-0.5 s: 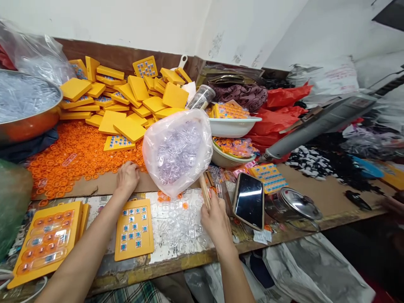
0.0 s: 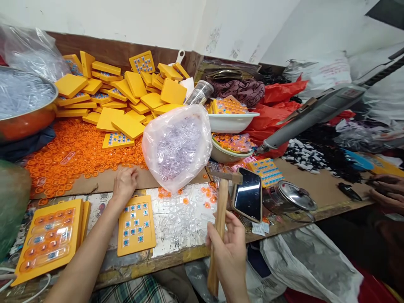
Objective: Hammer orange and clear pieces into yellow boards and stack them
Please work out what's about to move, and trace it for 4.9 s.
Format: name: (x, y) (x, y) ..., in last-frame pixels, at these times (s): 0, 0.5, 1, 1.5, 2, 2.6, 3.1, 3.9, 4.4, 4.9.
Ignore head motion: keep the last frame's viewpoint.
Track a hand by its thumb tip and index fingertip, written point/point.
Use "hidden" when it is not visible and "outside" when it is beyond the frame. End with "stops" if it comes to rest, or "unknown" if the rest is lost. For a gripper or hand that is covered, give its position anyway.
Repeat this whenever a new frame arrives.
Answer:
wooden-handled hammer: (220, 221) (179, 230) (169, 219) (174, 217) (174, 223) (178, 224) (177, 222) (176, 217) (178, 217) (167, 219)
left hand: (135, 172)/(138, 171) (134, 179)/(140, 173) (144, 201)/(146, 182) (129, 171)/(134, 165) (127, 188)/(129, 186) (133, 181)/(138, 178) (142, 200)/(147, 187) (136, 168)/(140, 164) (135, 175)/(140, 174) (136, 206)/(143, 191)
right hand: (211, 219)/(219, 208) (182, 250)/(181, 226) (174, 240)/(168, 216) (175, 235)/(175, 214) (176, 239)/(176, 221) (177, 241)/(180, 222) (177, 242)/(178, 220) (176, 233)/(178, 214) (177, 233)/(179, 215) unknown

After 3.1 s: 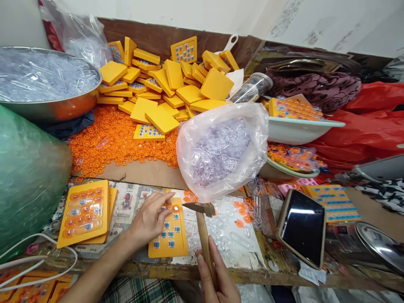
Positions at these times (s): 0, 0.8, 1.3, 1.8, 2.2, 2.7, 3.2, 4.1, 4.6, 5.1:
wooden-handled hammer: (205, 240) (203, 233) (204, 233) (194, 234) (185, 235) (184, 234) (208, 243) (181, 235) (186, 235) (208, 247)
left hand: (167, 203)/(173, 191) (163, 167)/(168, 163) (161, 174)/(166, 174) (160, 208)/(169, 194) (160, 208)/(164, 191) (161, 208)/(163, 188) (165, 164)/(169, 164) (156, 210)/(159, 192) (155, 209)/(158, 188) (157, 166)/(162, 163)
right hand: (200, 261)/(204, 236) (200, 250)/(203, 228) (201, 250)/(204, 230) unknown

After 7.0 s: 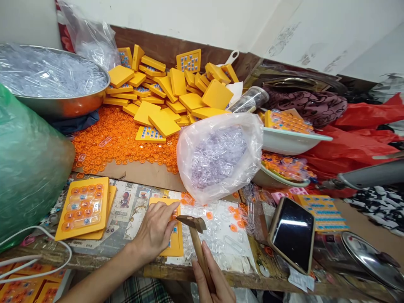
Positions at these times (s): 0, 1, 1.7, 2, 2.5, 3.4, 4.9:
wooden-handled hammer: (199, 251) hidden (195, 244) (205, 253) (212, 245) hidden (197, 253)
left hand: (173, 218)/(180, 203) (172, 218)/(177, 199) (171, 217)/(176, 198) (172, 212)/(176, 198) (174, 172)/(174, 169) (161, 222)/(165, 206) (156, 220)/(164, 205)

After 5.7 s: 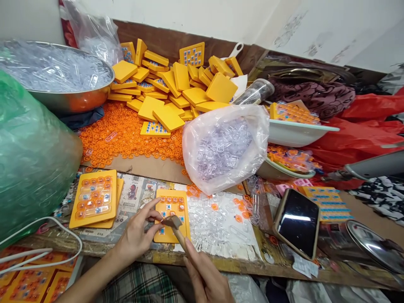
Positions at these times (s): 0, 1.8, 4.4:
wooden-handled hammer: (186, 248) hidden (202, 244)
left hand: (158, 221)/(158, 199) (170, 222)/(171, 199) (169, 204)/(172, 186)

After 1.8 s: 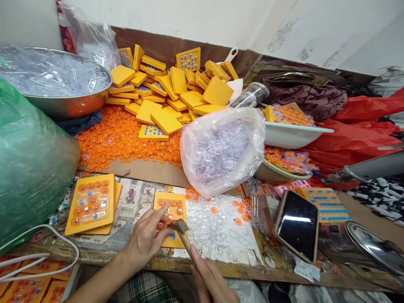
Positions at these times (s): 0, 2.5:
left hand: (168, 226)/(169, 202) (168, 207)/(171, 189)

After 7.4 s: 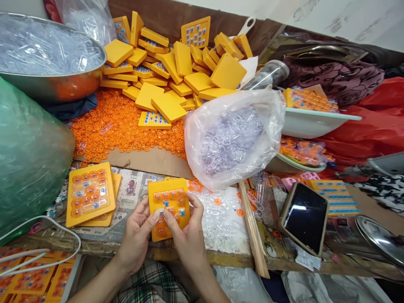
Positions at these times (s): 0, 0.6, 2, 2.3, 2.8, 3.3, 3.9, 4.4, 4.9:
yellow plastic board: (169, 209) (158, 218) (160, 222) (161, 228) (164, 230) (170, 234) (169, 231) (161, 218) (106, 196)
clear plastic strip: hidden hidden hidden hidden hidden (200, 224) (168, 224) (160, 217) (107, 186)
left hand: (161, 208)/(156, 189) (151, 206)/(153, 194) (157, 208)/(159, 200) (159, 214)/(160, 204) (162, 217)/(163, 209) (166, 218)/(168, 208) (165, 217)/(169, 201) (160, 217)/(153, 197) (94, 178)/(101, 173)
right hand: (172, 207)/(189, 191) (203, 197)/(191, 189) (239, 199)/(225, 191) (225, 193)/(216, 193) (210, 186)/(211, 178) (205, 223)/(199, 215) (176, 221)/(166, 217) (160, 210)/(174, 178) (97, 103)/(97, 98)

